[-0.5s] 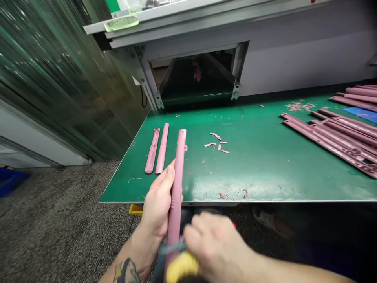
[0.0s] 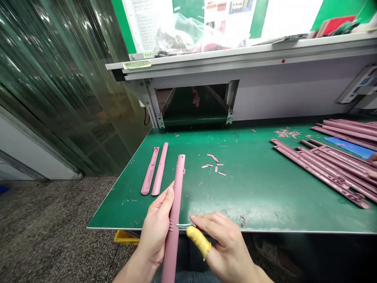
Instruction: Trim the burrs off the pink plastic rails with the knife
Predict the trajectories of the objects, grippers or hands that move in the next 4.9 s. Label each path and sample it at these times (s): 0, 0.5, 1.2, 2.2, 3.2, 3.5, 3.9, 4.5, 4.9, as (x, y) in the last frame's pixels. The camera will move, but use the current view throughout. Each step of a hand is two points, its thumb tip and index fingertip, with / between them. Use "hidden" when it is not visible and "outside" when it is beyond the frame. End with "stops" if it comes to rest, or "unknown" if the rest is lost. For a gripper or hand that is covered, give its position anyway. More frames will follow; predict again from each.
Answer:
red-handled knife: (186, 226) (208, 181) (198, 185) (199, 202) (194, 197) (181, 256) (182, 249) (214, 256) (211, 248)
pink plastic rail: (175, 216) (195, 214) (190, 217) (171, 217) (178, 214) (143, 204) (135, 218) (146, 204) (148, 207)
left hand: (178, 189)/(180, 183) (195, 202)/(197, 193) (192, 214)/(193, 204) (175, 191)/(176, 182) (176, 206)/(176, 192) (131, 187)/(139, 171) (148, 253)/(157, 238) (138, 190)/(89, 170) (161, 224)/(186, 213)
right hand: (195, 231)/(190, 218) (217, 187)/(212, 178) (193, 198)/(204, 195) (204, 213)/(193, 192) (199, 203)/(189, 198) (188, 265)/(178, 254) (187, 256)/(177, 251) (186, 258)/(184, 253) (216, 228)/(210, 235)

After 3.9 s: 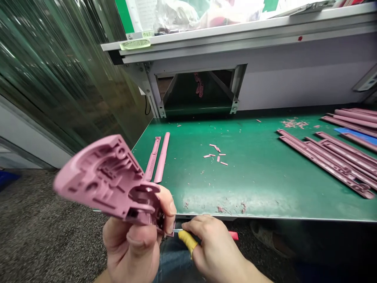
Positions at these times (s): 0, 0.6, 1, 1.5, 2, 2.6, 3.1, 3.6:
red-handled knife: (184, 231) (215, 238) (213, 231) (210, 221) (208, 210) (208, 221) (244, 214) (208, 239)
pink plastic rail: (135, 197) (148, 189) (150, 192) (142, 194) (176, 227) (153, 179) (147, 202) (165, 190)
left hand: (150, 230)/(159, 217) (139, 175)/(88, 153) (164, 208)/(188, 198) (162, 217)/(192, 206) (179, 235)/(189, 205) (166, 214)/(196, 210) (159, 212)/(191, 205) (161, 152)/(163, 152)
right hand: (188, 238)/(178, 233) (187, 239)/(186, 234) (218, 212)/(211, 219) (210, 223)/(218, 228) (205, 212)/(208, 210) (206, 226)/(211, 217) (222, 220)/(227, 234) (173, 266)/(173, 233)

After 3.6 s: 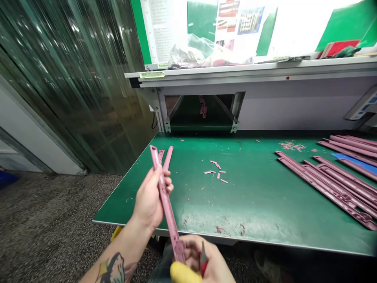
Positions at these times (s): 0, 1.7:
red-handled knife: (204, 259) (186, 262)
left hand: (166, 168)/(167, 168) (177, 186)/(174, 177)
right hand: outside/(170, 251) outside/(178, 259)

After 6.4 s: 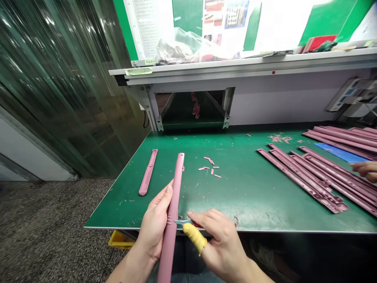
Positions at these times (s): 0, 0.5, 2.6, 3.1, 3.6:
red-handled knife: (186, 222) (203, 186) (203, 188) (201, 192) hidden
pink plastic rail: (173, 216) hidden (188, 216) (185, 216) (182, 215)
right hand: (192, 230)/(188, 218) (208, 190)/(205, 183) (194, 194)/(193, 201) (197, 198)/(191, 208) (203, 202)/(195, 197)

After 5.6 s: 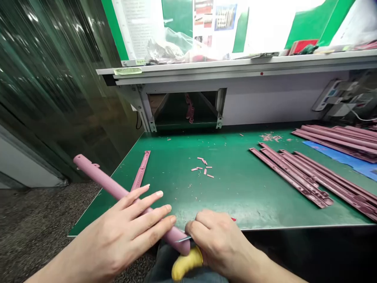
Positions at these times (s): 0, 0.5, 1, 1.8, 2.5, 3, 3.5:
red-handled knife: (186, 239) (193, 237) (194, 234) (234, 225) (172, 238) hidden hidden
pink plastic rail: (133, 204) (127, 221) (121, 240) (168, 240) (158, 208) (160, 211) (156, 204)
right hand: (186, 241)/(195, 243) (194, 233)/(200, 239) (188, 246)/(194, 233) (219, 227)/(212, 234) outside/(179, 265) outside/(173, 282) unknown

